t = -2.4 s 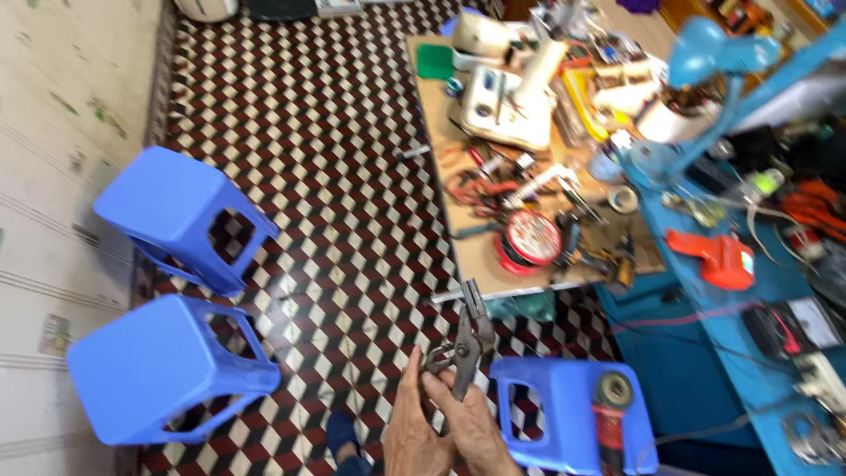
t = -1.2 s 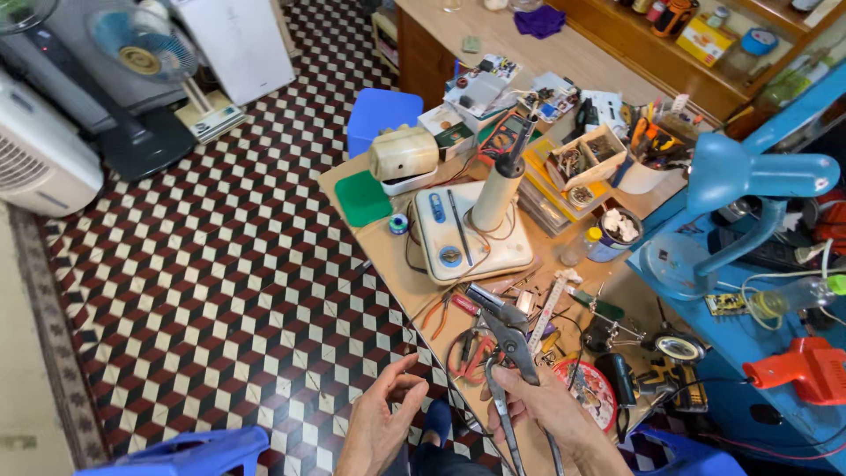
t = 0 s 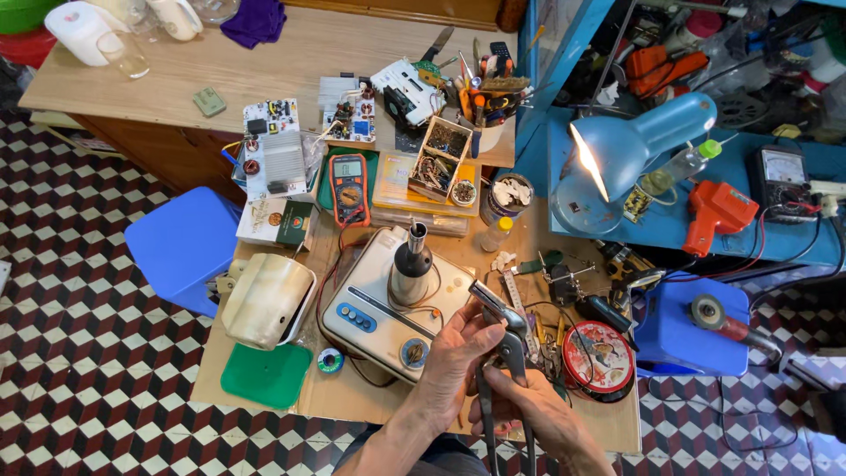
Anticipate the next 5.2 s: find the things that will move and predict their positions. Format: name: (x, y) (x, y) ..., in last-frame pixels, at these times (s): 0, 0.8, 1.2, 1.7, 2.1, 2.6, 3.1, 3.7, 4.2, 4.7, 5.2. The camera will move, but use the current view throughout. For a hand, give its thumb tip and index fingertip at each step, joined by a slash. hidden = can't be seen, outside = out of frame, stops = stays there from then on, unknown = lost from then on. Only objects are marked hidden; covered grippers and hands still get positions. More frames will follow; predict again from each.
large slip-joint pliers: (505, 377) (503, 384) (491, 398) (517, 411) (587, 424) (589, 434) (560, 461) (549, 416) (557, 408) (578, 414) (578, 459)
short metal tube sleeve: (497, 304) (509, 289) (499, 303) (531, 306) (570, 307) (570, 307) (570, 307) (570, 307) (570, 307) (570, 307) (496, 330)
left hand: (497, 329)/(493, 303) (500, 311)/(503, 310) (489, 330)/(490, 336) (485, 339)/(483, 343) (482, 332)/(483, 322) (492, 371)/(494, 356) (497, 389)/(488, 387) (504, 412)/(501, 423) (517, 407)/(514, 412) (481, 380)/(479, 389) (469, 366)/(458, 373)
right hand: (494, 368)/(479, 392) (492, 362)/(475, 388) (481, 379)/(465, 403) (510, 395)/(500, 401) (582, 406)/(565, 405) (586, 418)/(569, 404) (557, 453)/(547, 448) (542, 414)/(530, 415) (552, 412)/(534, 409) (572, 405)/(550, 406) (571, 458)/(564, 469)

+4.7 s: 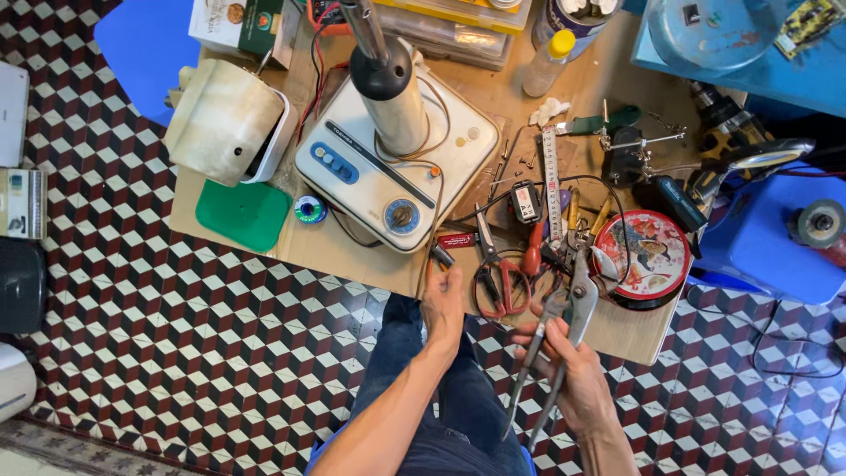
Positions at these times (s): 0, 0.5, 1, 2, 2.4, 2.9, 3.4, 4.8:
large slip-joint pliers: (559, 333) (551, 368) (537, 344) (484, 272) (496, 281) (527, 288) (530, 316) (458, 246)
short metal tube sleeve: (443, 257) (446, 251) (461, 247) (479, 163) (499, 183) (550, 210) (524, 185) (495, 155)
left hand: (461, 271)/(460, 278) (457, 250)/(446, 255) (459, 250)/(459, 237) (465, 146)/(482, 168) (494, 156)/(500, 177) (506, 174)/(543, 204) (526, 193)/(534, 186) (488, 177)/(492, 139)
right hand: (554, 323)/(530, 316) (541, 368)/(535, 371) (530, 350)/(527, 348) (492, 276)/(457, 261) (506, 293)/(469, 271) (523, 294)/(490, 284) (520, 333)/(503, 307) (463, 233)/(427, 240)

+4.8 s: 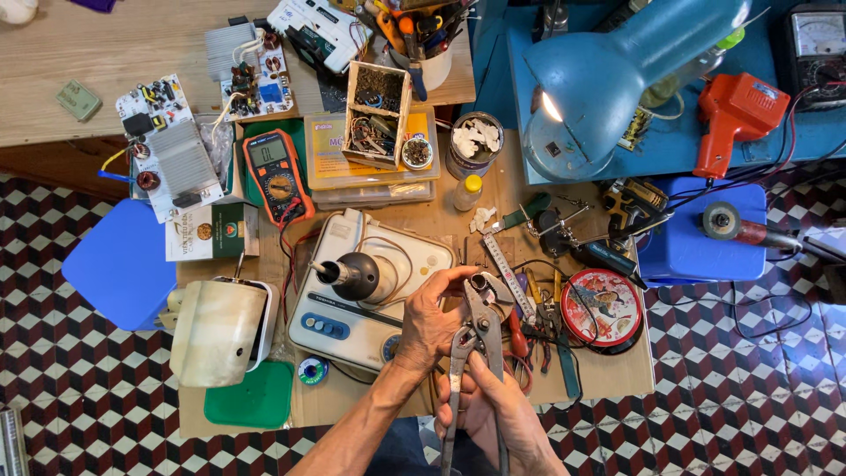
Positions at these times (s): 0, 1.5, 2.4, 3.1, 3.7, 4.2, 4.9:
large slip-joint pliers: (478, 364) (501, 304) (488, 302) stops
short metal tube sleeve: (481, 286) (493, 233) (481, 227) stops
left hand: (480, 300)/(472, 271) (493, 244)/(491, 212) (494, 234)/(482, 213) (488, 235)/(476, 209) (479, 238)/(474, 212) (482, 241)/(477, 211) (488, 234)/(475, 213)
right hand: (480, 353)/(451, 366) (502, 295)/(466, 305) (491, 294)/(459, 306) (490, 289)/(466, 318) stops

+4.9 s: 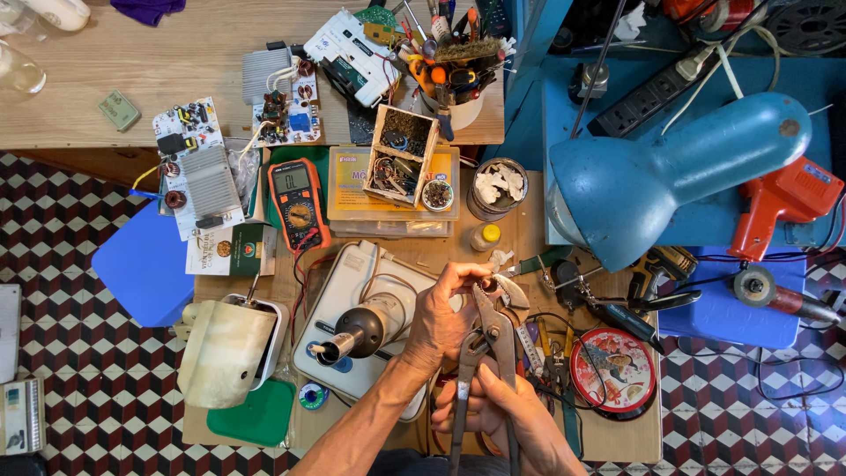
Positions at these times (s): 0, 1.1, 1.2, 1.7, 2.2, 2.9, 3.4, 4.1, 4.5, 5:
large slip-joint pliers: (488, 364) (491, 365) (491, 365) (499, 370) (516, 393) (500, 423) (480, 417) (479, 419) (480, 422) (477, 427)
short metal tube sleeve: (486, 284) (491, 287) (491, 287) (497, 289) (510, 318) (436, 394) (245, 337) (274, 358) (280, 359) (287, 368)
left hand: (493, 296)/(483, 271) (493, 297)/(488, 273) (493, 297)/(487, 273) (476, 289)/(489, 275) (476, 311)/(498, 317) (430, 410)/(431, 362) (251, 356)/(237, 316) (275, 372)/(277, 333) (281, 378)/(285, 332) (288, 392)/(300, 341)
right hand: (489, 362)/(458, 372) (491, 361)/(460, 369) (490, 361)/(459, 367) (494, 376)/(463, 370) (501, 405)/(472, 399) (493, 453)/(471, 426) (466, 436)/(455, 414) (468, 433)/(459, 414) (470, 439)/(459, 421) (465, 442)/(452, 433)

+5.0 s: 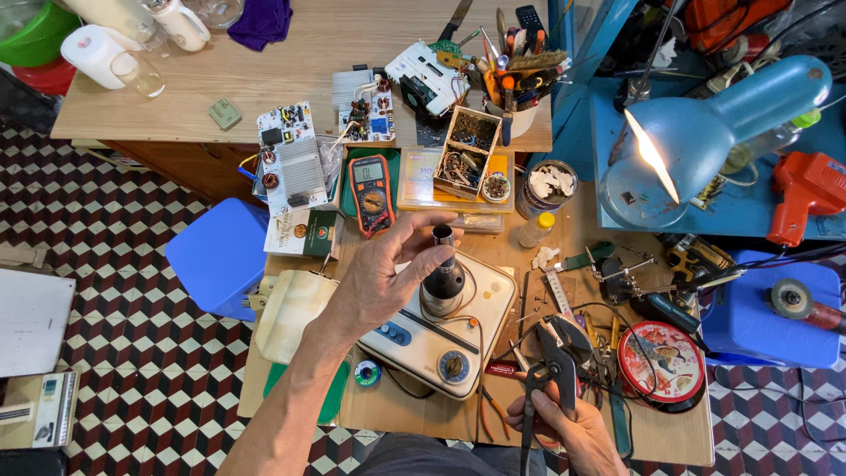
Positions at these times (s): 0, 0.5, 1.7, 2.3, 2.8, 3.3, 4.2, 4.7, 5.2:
large slip-joint pliers: (551, 383) (559, 393) (533, 377) stops
short metal tube sleeve: (443, 239) (447, 247) (470, 253) (454, 244) (447, 246) (459, 244) (459, 243) (456, 250) (465, 255)
left hand: (446, 254)/(452, 223) (450, 263)/(457, 229) (477, 271)/(470, 229) (468, 273)/(456, 238) (457, 273)/(451, 250) (464, 273)/(458, 248) (458, 269)/(452, 242) (453, 273)/(455, 247) (463, 275)/(465, 250)
right hand: (543, 392)/(526, 390) (546, 382)/(545, 400) (556, 279)/(542, 270) (449, 254)/(448, 233) (437, 261)/(440, 230) (441, 258)/(460, 235) (441, 259)/(468, 236) (440, 262)/(450, 241) (453, 273)/(458, 248)

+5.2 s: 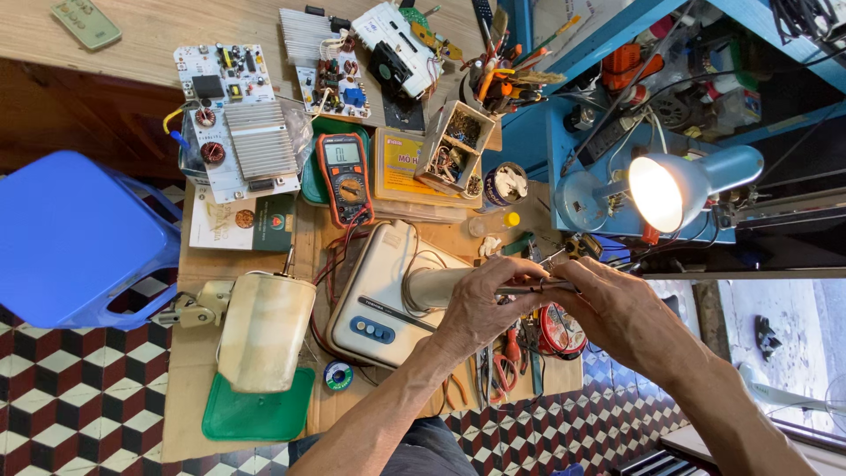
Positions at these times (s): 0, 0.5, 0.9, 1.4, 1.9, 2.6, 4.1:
short metal tube sleeve: (555, 284) (558, 285) (569, 288) (568, 285) (559, 280) (550, 312) (552, 312)
left hand: (547, 302)/(543, 277) (523, 305)/(522, 282) (533, 320)/(526, 283) (572, 307)/(579, 276) (550, 301)/(555, 269) (559, 324)/(562, 298) (568, 320)/(557, 299)
right hand: (553, 303)/(550, 278) (607, 268)/(590, 265) (638, 285)/(595, 286) (619, 279)/(597, 271) (563, 296)/(572, 270) (647, 282)/(629, 250) (473, 371)/(486, 351)

